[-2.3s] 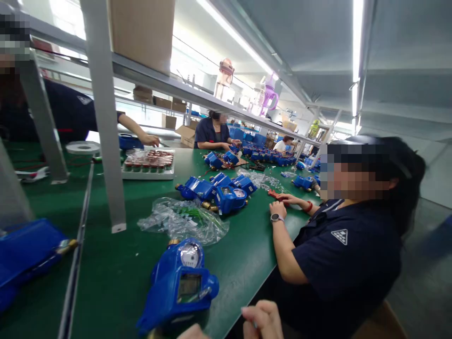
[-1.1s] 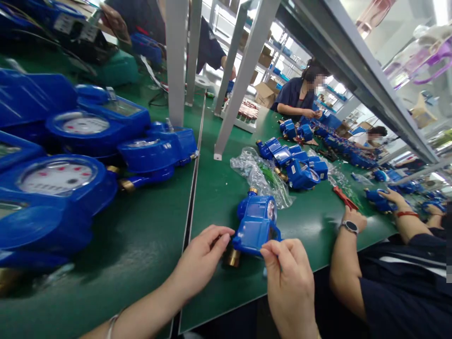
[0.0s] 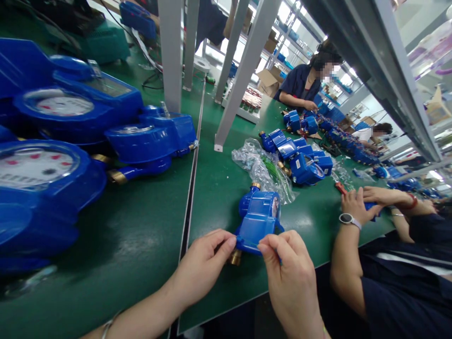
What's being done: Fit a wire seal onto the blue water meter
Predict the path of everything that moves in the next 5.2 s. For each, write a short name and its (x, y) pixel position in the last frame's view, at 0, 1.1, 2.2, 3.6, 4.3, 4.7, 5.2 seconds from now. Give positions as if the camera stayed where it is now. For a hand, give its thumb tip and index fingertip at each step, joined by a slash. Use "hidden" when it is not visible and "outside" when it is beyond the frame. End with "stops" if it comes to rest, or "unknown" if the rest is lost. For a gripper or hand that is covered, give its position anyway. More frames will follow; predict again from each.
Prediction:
pale blue seal with green wire: (253, 248) (258, 248) (270, 279) (280, 283) (272, 286) (264, 280) (262, 278)
left hand: (238, 240)/(238, 255) (247, 248)/(245, 262) (211, 206)/(208, 217) (259, 283)/(266, 261) (259, 284)/(269, 263) (266, 282)/(264, 283) (265, 279)/(272, 291)
right hand: (264, 247)/(261, 249) (273, 249)/(269, 252) (270, 286)/(272, 269) (291, 293)/(287, 280) (278, 300)/(282, 279) (265, 304)/(270, 280) (265, 281)/(261, 311)

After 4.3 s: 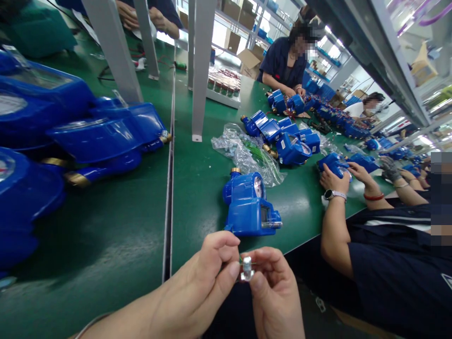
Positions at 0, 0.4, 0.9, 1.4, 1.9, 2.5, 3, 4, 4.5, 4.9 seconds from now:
blue water meter: (249, 205) (249, 205) (249, 205) (249, 205) (255, 198) (258, 194) stops
pale blue seal with green wire: (246, 267) (239, 263) (239, 261) (237, 259) (267, 269) (267, 268) (257, 278) (262, 249) (261, 236) (262, 235)
left hand: (233, 268)/(241, 247) (239, 265)/(241, 266) (239, 262)/(248, 272) (239, 256)/(244, 269) (268, 267)/(271, 271) (273, 265)/(265, 262) (265, 260)/(252, 295) (266, 240)/(253, 258) (265, 230)/(255, 247) (264, 230)/(253, 244)
right hand: (253, 280)/(258, 259) (238, 285)/(246, 262) (245, 263)/(240, 291) (245, 257)/(239, 287) (285, 233)/(293, 215) (261, 273)/(264, 261) (254, 281)/(256, 273) (264, 256)/(258, 255) (263, 243)/(255, 241) (262, 237)/(257, 253)

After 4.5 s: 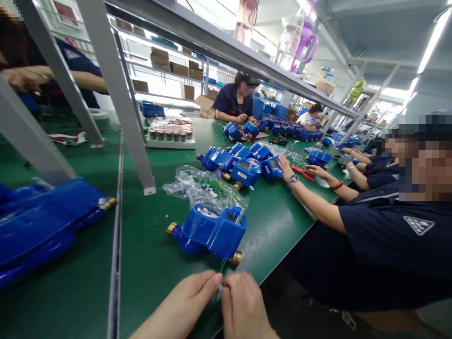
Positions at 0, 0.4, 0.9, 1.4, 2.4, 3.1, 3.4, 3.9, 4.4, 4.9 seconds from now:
blue water meter: (210, 233) (210, 233) (210, 233) (210, 233) (210, 233) (211, 234) (188, 261) (163, 266) (174, 255) (184, 251)
pale blue seal with green wire: (221, 282) (225, 279) (225, 279) (226, 272) (226, 266) (221, 265) hidden hidden hidden hidden
pale blue seal with green wire: hidden hidden hidden hidden hidden hidden hidden hidden (235, 172) (193, 285)
left hand: (223, 274)/(218, 298) (225, 273)/(218, 295) (227, 271)/(220, 291) (227, 266)/(220, 285) (228, 252)/(217, 276) (205, 255)/(203, 260) (164, 269)/(165, 253) (129, 247)/(146, 245) (160, 286)/(147, 254) (124, 291)/(137, 277)
right hand: (227, 289)/(220, 289) (229, 281)/(224, 304) (230, 276)/(223, 295) (231, 272)/(222, 289) (231, 268)/(227, 276) (257, 224)/(249, 217) (210, 285)/(226, 246) (227, 207)/(217, 201) (238, 158)/(235, 157) (205, 269)/(197, 268)

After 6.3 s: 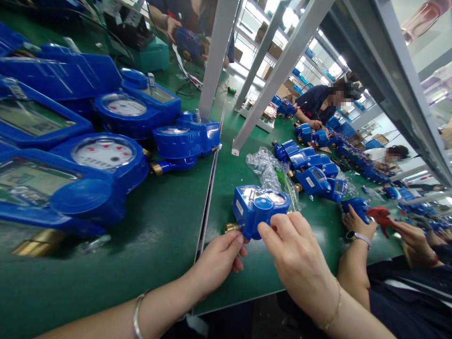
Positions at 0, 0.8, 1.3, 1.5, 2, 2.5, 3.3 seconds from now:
pale blue seal with green wire: (249, 228) (244, 231) (265, 253) (264, 263) (278, 256) stops
left hand: (248, 236)/(249, 250) (249, 239)/(249, 249) (229, 285)/(222, 305) (236, 298)/(233, 321) (256, 268)/(257, 273) (259, 258)/(253, 267) (258, 263)/(252, 267)
right hand: (268, 237)/(261, 239) (254, 239)/(253, 243) (272, 258)/(266, 239) (269, 263)/(269, 254) (291, 254)/(278, 245) (295, 256)/(281, 249) (288, 268)/(280, 251)

